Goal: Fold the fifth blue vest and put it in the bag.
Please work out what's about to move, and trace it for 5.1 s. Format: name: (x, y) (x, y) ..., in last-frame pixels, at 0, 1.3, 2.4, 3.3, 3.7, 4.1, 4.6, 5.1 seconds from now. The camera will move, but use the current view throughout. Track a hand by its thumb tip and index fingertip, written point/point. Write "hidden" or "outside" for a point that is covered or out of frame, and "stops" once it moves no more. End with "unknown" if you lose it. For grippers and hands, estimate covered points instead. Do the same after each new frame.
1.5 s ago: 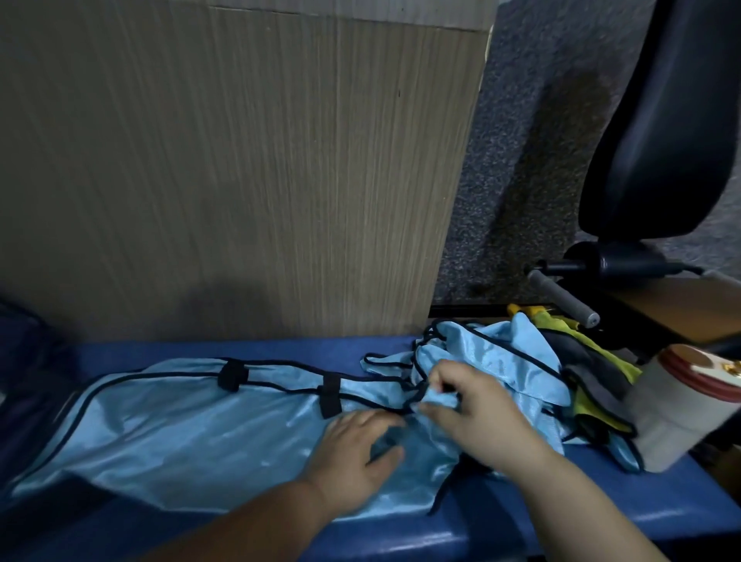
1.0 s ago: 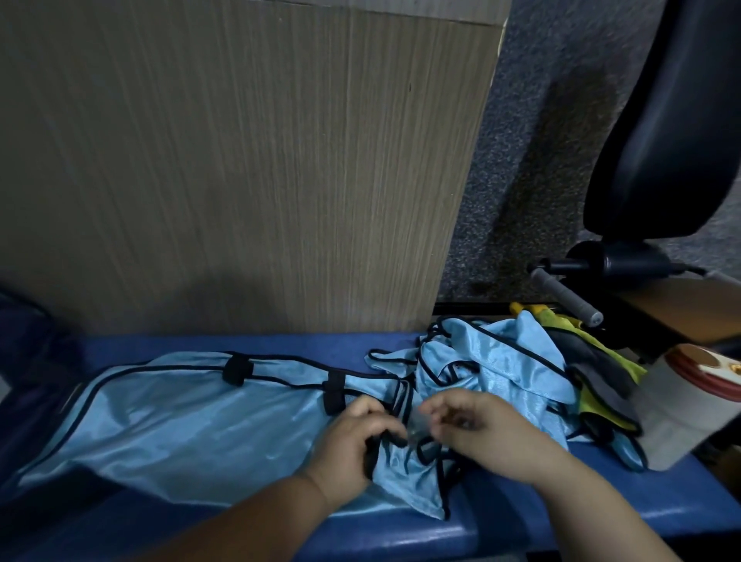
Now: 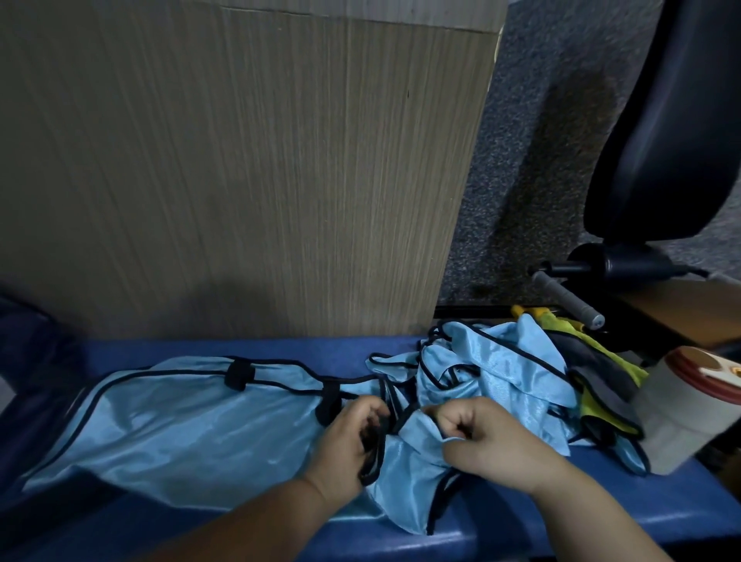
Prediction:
light blue vest with black trim: (249, 438) (240, 440) (347, 438) (338, 438) (322, 424) (322, 422) (287, 441) (286, 444)
left hand: (390, 436)/(397, 423) (396, 440)/(405, 430) (330, 384)/(332, 373) (319, 370)/(326, 375) (415, 417)/(419, 408) (433, 453)/(431, 380) (247, 352)/(306, 387) (280, 397)/(275, 373)
right hand: (446, 451)/(468, 449) (378, 487)/(392, 424) (554, 399)/(548, 393) (536, 366)/(535, 387) (539, 366)/(532, 379) (505, 328)/(490, 335) (325, 360)/(325, 343) (373, 517)/(366, 462)

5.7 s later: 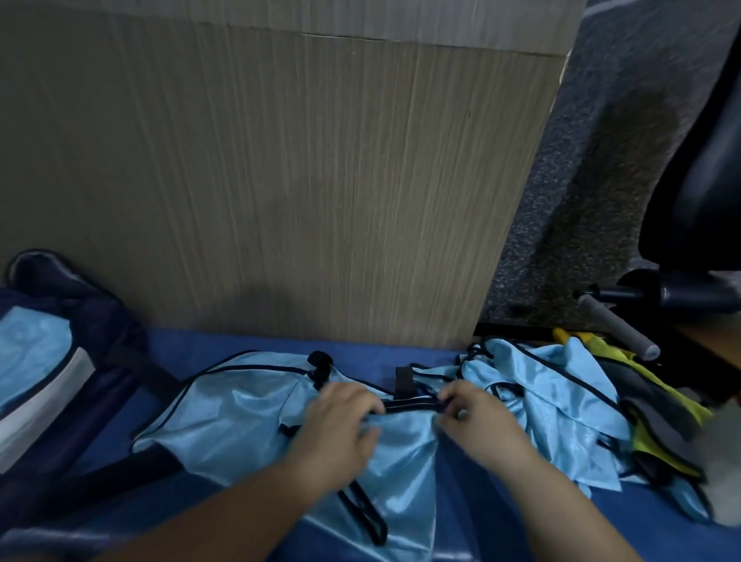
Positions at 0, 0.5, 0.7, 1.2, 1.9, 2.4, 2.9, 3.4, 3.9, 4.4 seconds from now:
light blue vest with black trim: (376, 452) (310, 435) (318, 440) (341, 439) (418, 445) (389, 462) (369, 459) (378, 460) (365, 468) (362, 467)
left hand: (382, 418)/(386, 402) (396, 529)/(389, 407) (392, 538)/(393, 411) (371, 444)/(359, 398) (442, 491)/(430, 436) (326, 360)/(358, 394) (327, 412)/(325, 359) (386, 451)/(392, 404) (388, 520)/(399, 432) (388, 520)/(388, 419)
right hand: (435, 415)/(435, 401) (428, 389)/(427, 405) (428, 384)/(448, 417) (415, 413)/(453, 435) (499, 361)/(489, 358) (389, 395)/(387, 362) (415, 403)/(413, 397) (439, 399)/(425, 379) (415, 387)/(425, 412) (420, 383)/(430, 381)

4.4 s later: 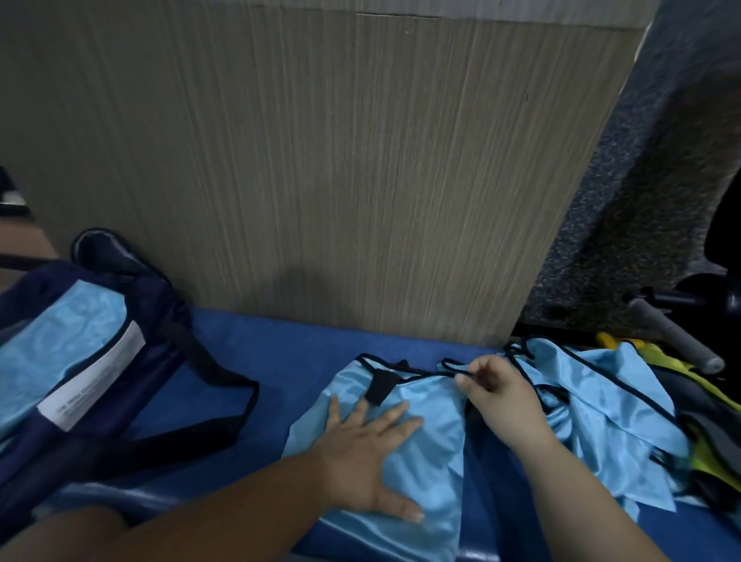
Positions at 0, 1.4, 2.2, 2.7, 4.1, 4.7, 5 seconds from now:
light blue vest with black trim: (394, 458) (383, 407) (396, 421) (398, 385) (417, 355) (388, 420) (391, 397)
left hand: (419, 514)/(422, 412) (339, 456)/(354, 432) (330, 389)/(337, 393) (341, 321)/(355, 321) (361, 337)/(328, 271) (305, 407)/(351, 400) (393, 494)/(395, 425)
right hand: (457, 379)/(467, 377) (449, 476)/(430, 437) (453, 396)/(465, 417) (449, 385)/(445, 363) (480, 353)/(492, 320) (465, 473)/(439, 453) (442, 434)/(455, 439)

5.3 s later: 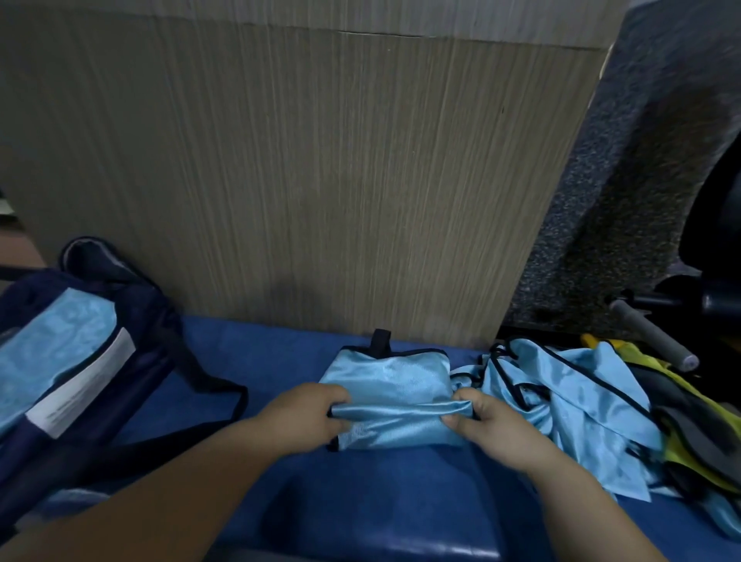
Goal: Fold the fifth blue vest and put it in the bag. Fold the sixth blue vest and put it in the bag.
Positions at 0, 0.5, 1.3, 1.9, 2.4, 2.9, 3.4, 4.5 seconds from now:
light blue vest with black trim: (391, 400) (391, 418) (389, 417) (404, 434) (386, 407) (264, 410) (16, 346) (54, 329)
left hand: (356, 420)/(348, 414) (340, 422)/(342, 415) (340, 387)/(339, 373) (381, 477)/(387, 414) (358, 408)/(355, 397) (254, 396)/(268, 371) outside (48, 372)/(104, 327)
right hand: (440, 416)/(441, 419) (451, 436)/(446, 425) (447, 397)/(449, 410) (429, 476)/(421, 415) (429, 398)/(426, 396) (351, 380)/(344, 379) (121, 294)/(124, 290) (101, 292)/(106, 309)

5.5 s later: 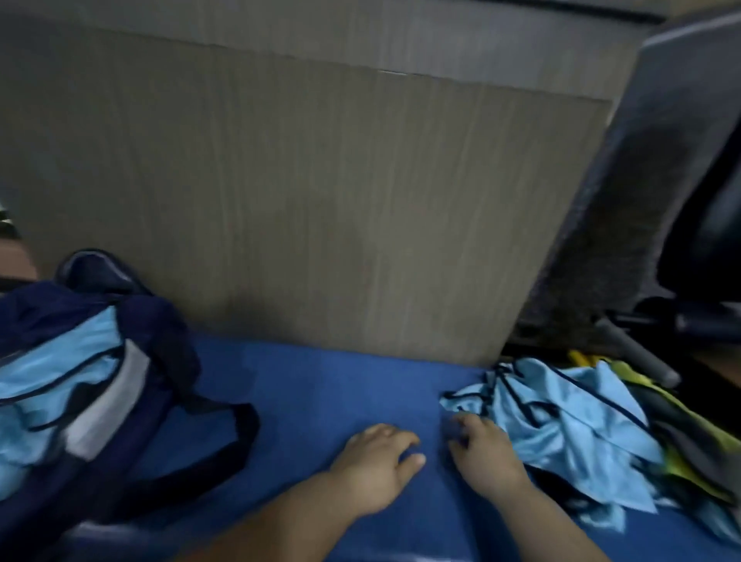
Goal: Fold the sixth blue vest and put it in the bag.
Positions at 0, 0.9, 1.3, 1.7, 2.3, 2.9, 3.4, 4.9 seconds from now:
light blue vest with black trim: (567, 429) (581, 435) (550, 435) (465, 419) (416, 423) (452, 431) (451, 419) (438, 440)
left hand: (421, 450)/(419, 433) (474, 438)/(469, 432) (460, 395)/(487, 420) (384, 362)/(385, 350) (319, 321)/(320, 315) (446, 427)/(403, 406) (403, 392)/(408, 391) (353, 422)/(344, 371)
right hand: (453, 441)/(451, 418) (491, 414)/(494, 419) (450, 433)/(441, 401) (491, 408)/(502, 363) (433, 443)/(427, 454) (505, 393)/(497, 366) (519, 387)/(528, 372) (546, 383)/(544, 382)

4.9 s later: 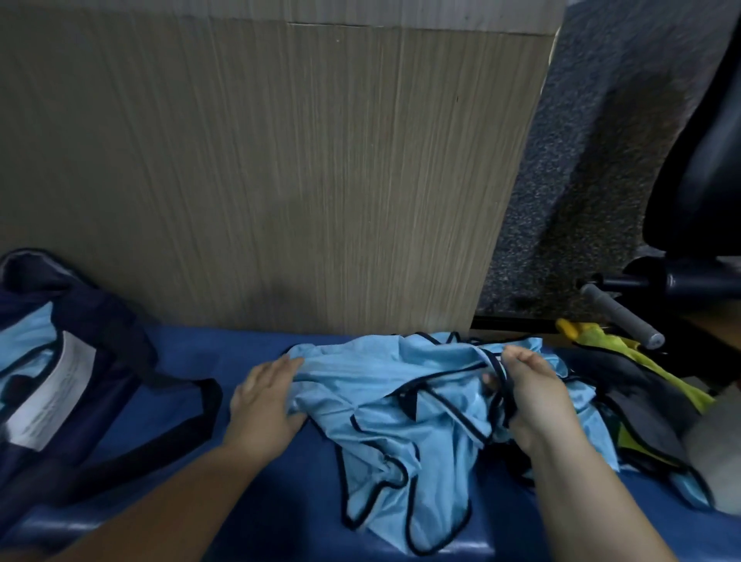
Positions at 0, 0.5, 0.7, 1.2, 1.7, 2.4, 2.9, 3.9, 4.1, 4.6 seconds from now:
light blue vest with black trim: (399, 417) (393, 418) (390, 415) (386, 419) (388, 425) (385, 418) (390, 434) (279, 316) (269, 257) (239, 147)
left hand: (307, 405)/(297, 353) (397, 474)/(398, 440) (380, 459)/(383, 441) (342, 415)/(356, 404) (355, 393)/(358, 388) (364, 364)/(362, 343) (414, 390)/(404, 392) (99, 121)/(160, 81) outside outside
right hand: (500, 350)/(497, 349) (487, 375)/(497, 382) (487, 349)/(477, 369) (414, 384)/(444, 342) (402, 399)/(437, 421) (452, 359)/(446, 335) (419, 372)/(408, 348) (475, 28)/(479, 46) outside outside

